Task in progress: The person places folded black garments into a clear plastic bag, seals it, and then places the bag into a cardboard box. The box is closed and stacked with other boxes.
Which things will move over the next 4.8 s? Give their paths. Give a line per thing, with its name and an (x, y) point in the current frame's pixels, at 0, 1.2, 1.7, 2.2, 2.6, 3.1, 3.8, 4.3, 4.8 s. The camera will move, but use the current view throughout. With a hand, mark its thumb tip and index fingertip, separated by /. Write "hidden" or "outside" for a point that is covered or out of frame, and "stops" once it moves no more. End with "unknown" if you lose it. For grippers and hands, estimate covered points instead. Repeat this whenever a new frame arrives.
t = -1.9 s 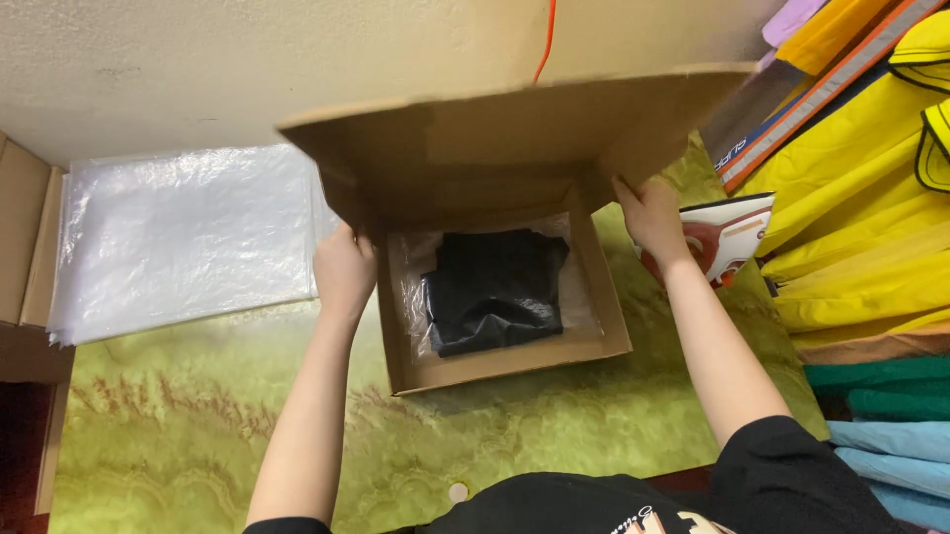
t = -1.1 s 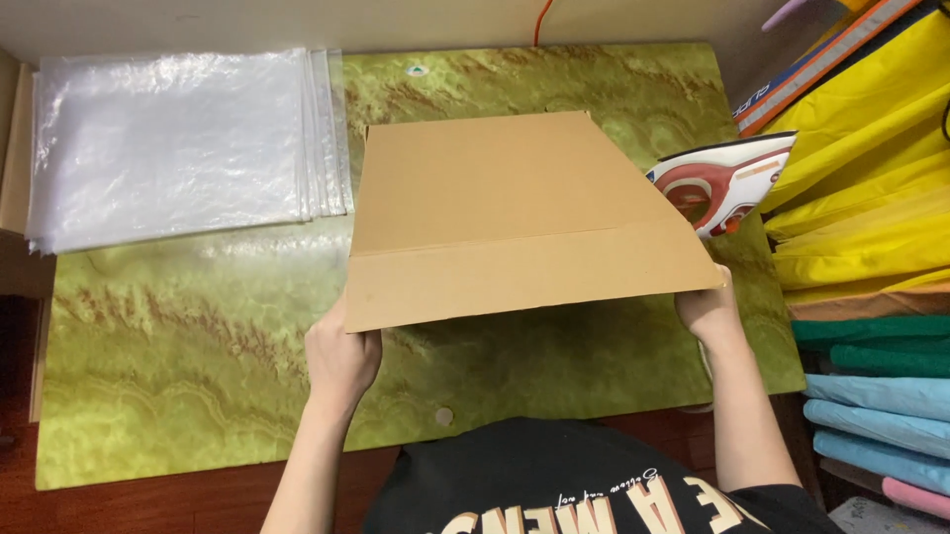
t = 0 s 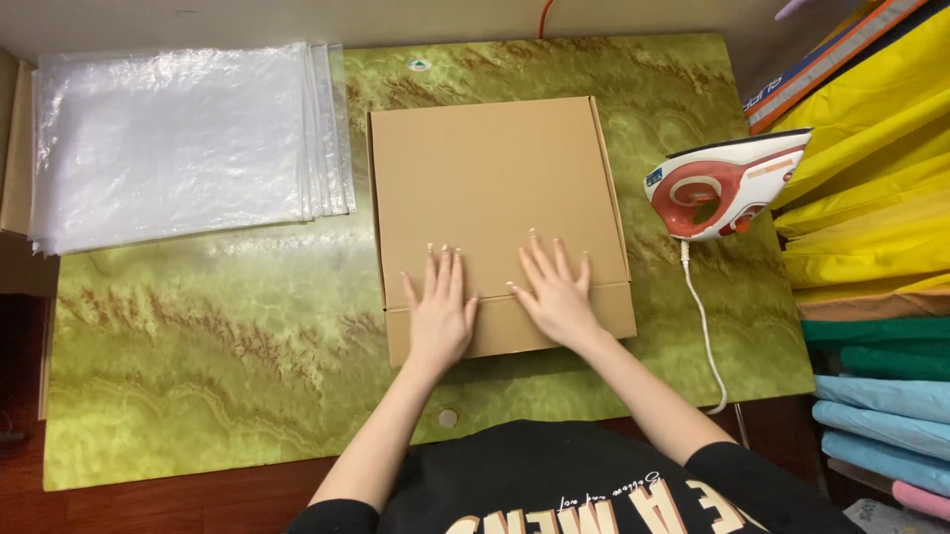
brown cardboard mailer box: (500, 225) (494, 219) (498, 227) (525, 195) (526, 162) (522, 129) (519, 115) (517, 123) (516, 125)
left hand: (476, 298)/(459, 257) (430, 231)/(398, 194) (410, 289)/(370, 260) (329, 196)/(355, 173) (305, 119)/(281, 189) (306, 61)/(298, 108) (304, 21)/(296, 90) (331, 45)/(350, 74) (343, 95)/(293, 46)
right hand: (510, 288)/(518, 252) (559, 214)/(585, 179) (590, 267)/(611, 244) (765, 151)/(688, 148) (768, 74)/(714, 87) (726, 24)/(725, 83) (716, 10)/(729, 65) (683, 27)/(678, 20) (677, 54)/(692, 11)

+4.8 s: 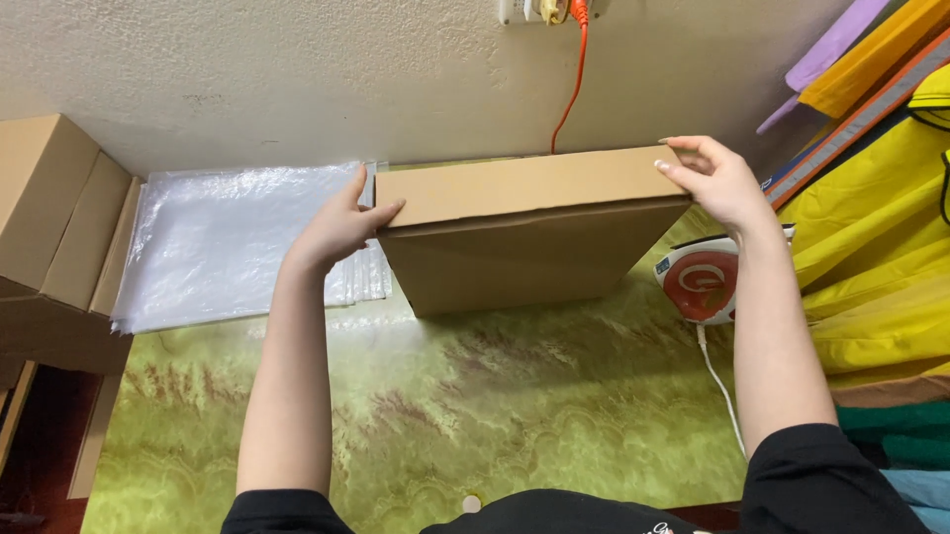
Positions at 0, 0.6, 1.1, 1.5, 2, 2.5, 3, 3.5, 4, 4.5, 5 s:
brown cardboard mailer box: (531, 225) (527, 226) (525, 229) (531, 237) (530, 295) (510, 292) (512, 288) (507, 285) (512, 309) (506, 356) (346, 451)
left hand: (398, 206)/(362, 172) (513, 183)/(504, 148) (514, 190)/(499, 152) (421, 204)/(409, 177) (442, 320)/(359, 280) (456, 372)/(423, 340) (505, 287)/(495, 253) (435, 306)/(393, 280) (429, 349)/(414, 342) (389, 429)/(394, 414) outside
right hand: (659, 170)/(668, 139) (522, 185)/(511, 155) (522, 190)/(515, 155) (612, 184)/(638, 163) (628, 304)/(685, 262) (590, 355)/(613, 325) (509, 280)/(517, 248) (578, 293)/(623, 259) (605, 323)/(611, 315) (629, 338)/(617, 324) (476, 370)/(467, 356)

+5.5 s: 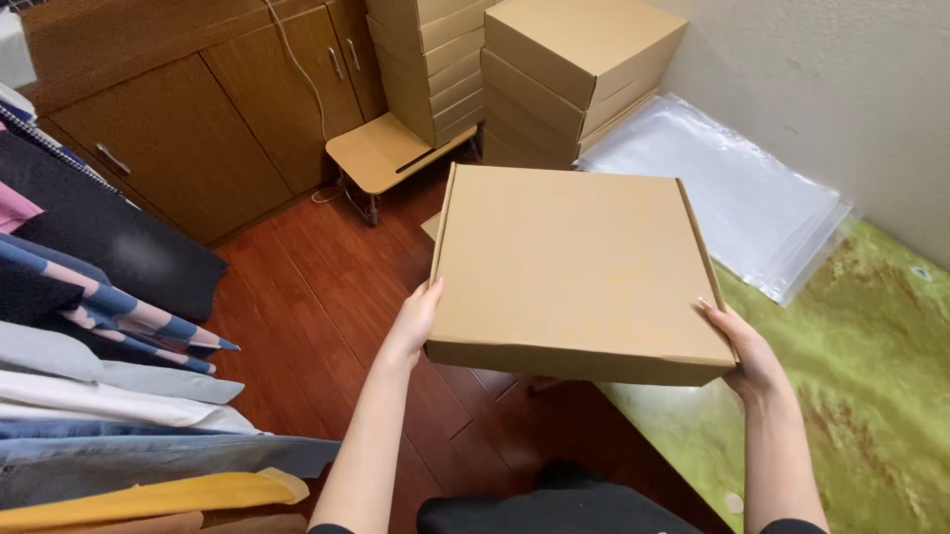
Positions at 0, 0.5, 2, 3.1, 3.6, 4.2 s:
brown cardboard mailer box: (574, 271) (445, 183) (463, 168) (485, 199) (485, 198) (474, 187)
left hand: (441, 278)/(449, 275) (343, 176)/(346, 195) (418, 162)/(419, 172) (441, 183)/(423, 206) (443, 190)/(424, 191) (415, 182)/(414, 172)
right hand: (706, 308)/(693, 295) (540, 206)/(550, 203) (483, 199)/(495, 212) (503, 236)/(498, 262) (498, 237)/(508, 269) (460, 212)/(482, 225)

